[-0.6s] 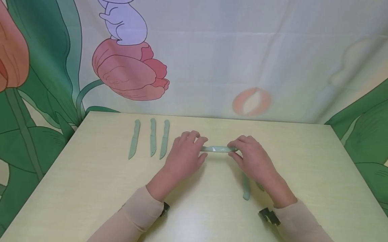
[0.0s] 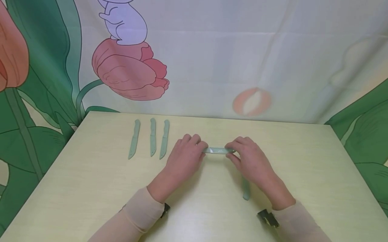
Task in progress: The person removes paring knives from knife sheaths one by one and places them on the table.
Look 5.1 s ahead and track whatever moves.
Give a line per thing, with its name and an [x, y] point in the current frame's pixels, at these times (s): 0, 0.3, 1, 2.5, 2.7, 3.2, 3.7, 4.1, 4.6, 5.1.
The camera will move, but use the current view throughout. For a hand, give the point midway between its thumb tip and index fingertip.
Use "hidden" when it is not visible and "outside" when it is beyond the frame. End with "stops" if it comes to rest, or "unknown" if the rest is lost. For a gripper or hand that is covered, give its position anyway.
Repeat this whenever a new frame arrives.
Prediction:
paring knife with green handle and white blade: [206, 150] [206, 151] [210, 156] [212, 161] stops
green knife sheath: [221, 151] [221, 151] [225, 157] [225, 162] [225, 163] [226, 163] stops
left hand: [199, 149] [199, 149] [201, 154] [202, 158] stops
right hand: [219, 150] [219, 150] [215, 152] [212, 160] stops

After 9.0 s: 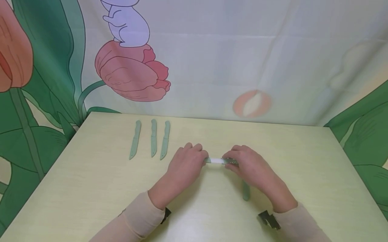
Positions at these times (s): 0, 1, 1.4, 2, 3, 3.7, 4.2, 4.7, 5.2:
paring knife with green handle and white blade: [209, 160] [207, 157] [207, 157] [204, 157] [207, 156] [218, 162] [227, 169] [228, 174] [230, 179]
green knife sheath: [234, 162] [238, 159] [240, 159] [242, 157] [239, 154] [236, 164] [237, 170] [237, 177] [238, 181]
left hand: [199, 157] [197, 156] [196, 156] [194, 154] [196, 154] [207, 157] [214, 161] [220, 161] [221, 160]
right hand: [217, 160] [220, 158] [222, 157] [225, 156] [225, 149] [225, 156] [225, 161] stops

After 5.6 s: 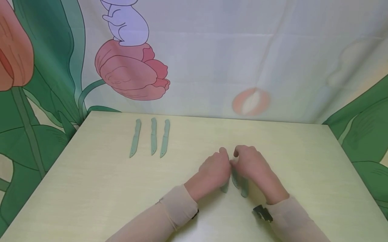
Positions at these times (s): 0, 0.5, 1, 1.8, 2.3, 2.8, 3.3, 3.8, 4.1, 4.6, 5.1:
paring knife with green handle and white blade: [167, 134] [167, 134] [167, 134] [166, 135] [166, 135] [166, 135] [172, 136] [173, 137] [174, 137] [184, 133] [193, 132]
green knife sheath: [164, 147] [164, 147] [164, 147] [164, 147] [164, 147] [165, 145] [176, 149] [178, 148] [180, 147] [192, 143] [203, 140]
left hand: [217, 157] [207, 150] [192, 136] [170, 122] [167, 121] [167, 120] [169, 124] [169, 125] [169, 124] [173, 119] [179, 119]
right hand: [226, 155] [222, 148] [213, 142] [201, 143] [193, 144] [189, 144] [183, 147] [181, 151] [184, 150] [194, 145] [203, 143]

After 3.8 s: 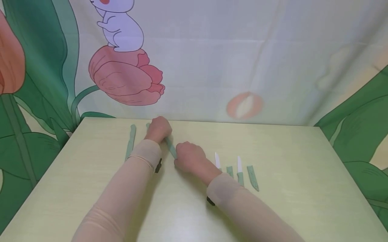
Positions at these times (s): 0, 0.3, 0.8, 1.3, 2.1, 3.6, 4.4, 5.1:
paring knife with green handle and white blade: [169, 141] [170, 142] [180, 137] [188, 136] [197, 141] [204, 151] [204, 149] [201, 153]
green knife sheath: [174, 153] [176, 151] [188, 147] [199, 144] [211, 146] [219, 151] [219, 149] [215, 152]
left hand: [164, 130] [165, 129] [169, 123] [175, 123] [180, 131] [185, 144] [189, 139] [195, 149]
right hand: [177, 155] [180, 154] [190, 149] [199, 147] [209, 146] [216, 149] [217, 149] [214, 152]

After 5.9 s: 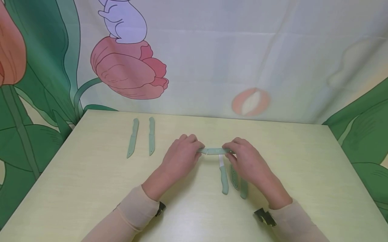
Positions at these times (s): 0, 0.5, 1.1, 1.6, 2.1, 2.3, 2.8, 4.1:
paring knife with green handle and white blade: [205, 151] [205, 153] [207, 156] [210, 159] stops
green knife sheath: [219, 151] [220, 153] [221, 158] [222, 161] stops
left hand: [197, 149] [197, 149] [199, 152] [201, 155] stops
right hand: [217, 150] [217, 150] [212, 153] [211, 158] stops

